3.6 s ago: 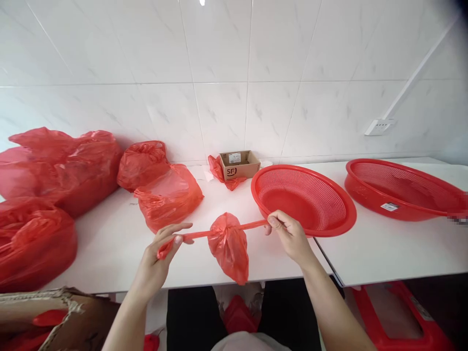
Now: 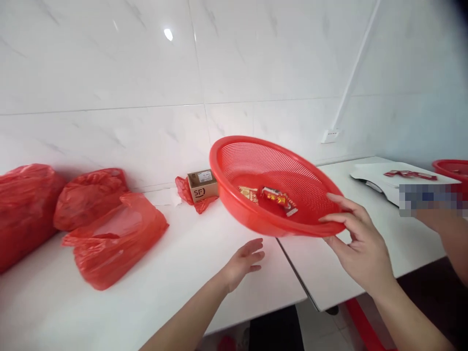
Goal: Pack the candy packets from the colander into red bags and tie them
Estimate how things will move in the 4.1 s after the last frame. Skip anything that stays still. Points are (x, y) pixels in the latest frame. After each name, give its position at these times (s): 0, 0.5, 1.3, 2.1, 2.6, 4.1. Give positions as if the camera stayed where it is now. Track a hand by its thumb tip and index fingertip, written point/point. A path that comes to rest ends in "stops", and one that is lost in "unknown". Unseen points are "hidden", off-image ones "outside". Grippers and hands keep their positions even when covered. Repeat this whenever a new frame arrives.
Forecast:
red plastic colander: (278, 190) (219, 235) (235, 214) stops
wide open red plastic bag: (117, 240) (123, 234) (163, 267) (170, 288) (159, 285) (55, 272)
left hand: (263, 250)/(262, 239) (105, 240)/(107, 234) (113, 312)/(113, 299) (112, 316)/(118, 307) (88, 308)/(86, 305) (167, 276)/(165, 255)
right hand: (323, 227)/(320, 221) (271, 252)/(268, 248) (194, 285)/(186, 281) (162, 291)/(156, 295) (211, 232)/(218, 228) (236, 242)/(224, 252)

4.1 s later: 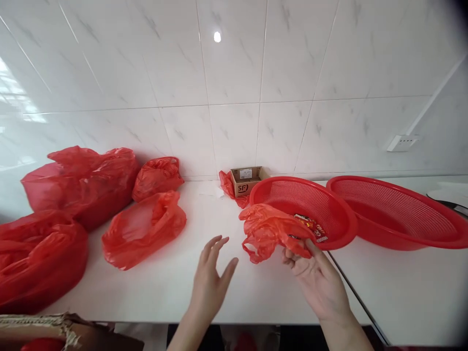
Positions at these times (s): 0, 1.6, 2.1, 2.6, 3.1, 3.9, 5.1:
thin red plastic bag with handles: (274, 232) (229, 292) (236, 281) (253, 281) (247, 292) (248, 273) (254, 272)
shiny red and orange candy packet: (305, 221) (305, 221) (305, 221) (305, 221) (305, 221) (305, 221) (298, 209)
left hand: (230, 258)/(226, 239) (164, 268)/(161, 269) (224, 271)/(214, 255) (215, 290)/(206, 261) (212, 280)/(212, 274) (216, 274)/(209, 255) (220, 286)/(208, 261)
right hand: (309, 241)/(297, 248) (266, 297)/(260, 286) (257, 307)/(243, 284) (269, 281)/(264, 257) (260, 283)/(244, 262) (260, 281)/(246, 268) (297, 216)/(293, 210)

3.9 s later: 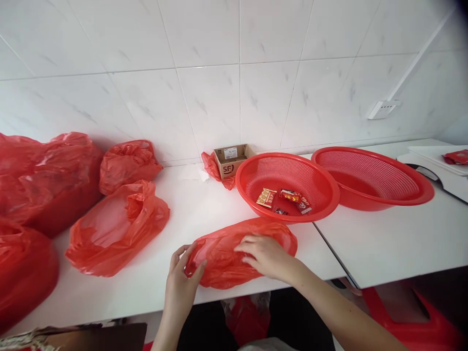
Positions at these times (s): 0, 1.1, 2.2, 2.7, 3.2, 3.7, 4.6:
thin red plastic bag with handles: (238, 253) (243, 252) (254, 271) (255, 268) (251, 271) (247, 271) (246, 271)
shiny red and orange candy packet: (290, 195) (284, 186) (247, 260) stops
gold and red candy packet: (266, 198) (266, 198) (262, 200) (257, 196) (251, 192) (228, 267) (225, 272)
red candy packet with white lettering: (303, 205) (303, 205) (303, 205) (303, 205) (303, 205) (303, 205) (275, 191)
left hand: (205, 259)/(197, 242) (210, 271)/(196, 248) (209, 278)/(189, 250) (208, 272)/(191, 246) (202, 278)/(179, 254) (190, 270)/(194, 273) (195, 277)/(191, 257)
right hand: (249, 259)/(236, 249) (284, 192)/(280, 187) (266, 209)/(260, 198) (258, 195)/(251, 187) (254, 201)/(250, 196) (243, 279)/(227, 255) (273, 202)/(272, 193)

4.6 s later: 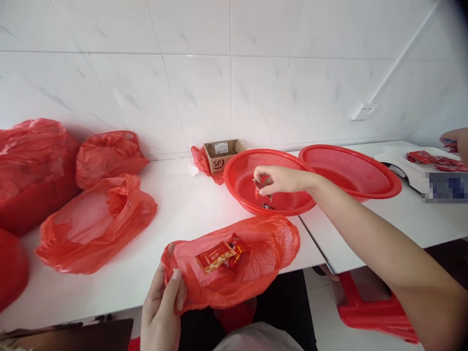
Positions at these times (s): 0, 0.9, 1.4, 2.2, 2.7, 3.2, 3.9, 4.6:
thin red plastic bag with handles: (233, 261) (232, 265) (229, 266) (224, 268) (207, 233) (200, 223) (209, 226) (193, 224)
red candy packet with white lettering: (262, 185) (236, 256) (236, 256) (236, 256) hidden hidden hidden hidden
small dark wrapped candy: (267, 206) (261, 203) (257, 201) hidden hidden hidden hidden hidden
right hand: (260, 196)/(259, 187) (262, 210)/(251, 203) (252, 203)/(250, 199) (285, 244)/(279, 234) (275, 172)/(272, 167) (262, 163)/(264, 154) (204, 180)/(194, 170) (192, 188)/(194, 195)

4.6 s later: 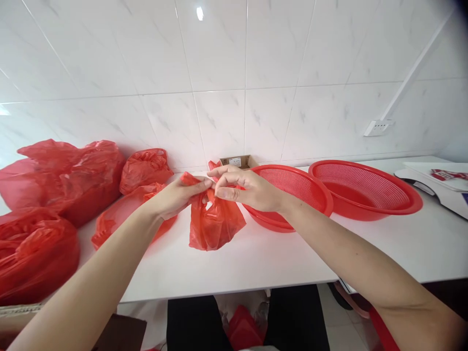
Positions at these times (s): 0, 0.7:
thin red plastic bag with handles: (214, 216) (225, 224)
left hand: (214, 183)/(214, 194) (203, 199)/(206, 204)
right hand: (216, 188)/(216, 194) (238, 191)/(243, 204)

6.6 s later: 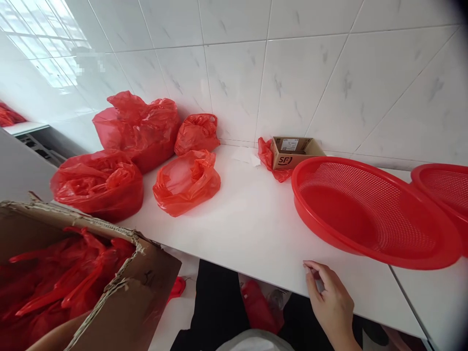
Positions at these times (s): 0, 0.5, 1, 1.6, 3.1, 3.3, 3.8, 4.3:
small knotted red bag with long handles: hidden hidden (276, 230) (283, 211) (275, 213) (277, 212) (274, 199) (279, 207)
right hand: (307, 270)/(305, 265) (302, 264)/(297, 252) (310, 234)/(306, 221) (286, 194)/(280, 194) (283, 203)/(281, 196) (286, 202)/(286, 206) (296, 197)/(294, 201) (286, 201)/(286, 199)

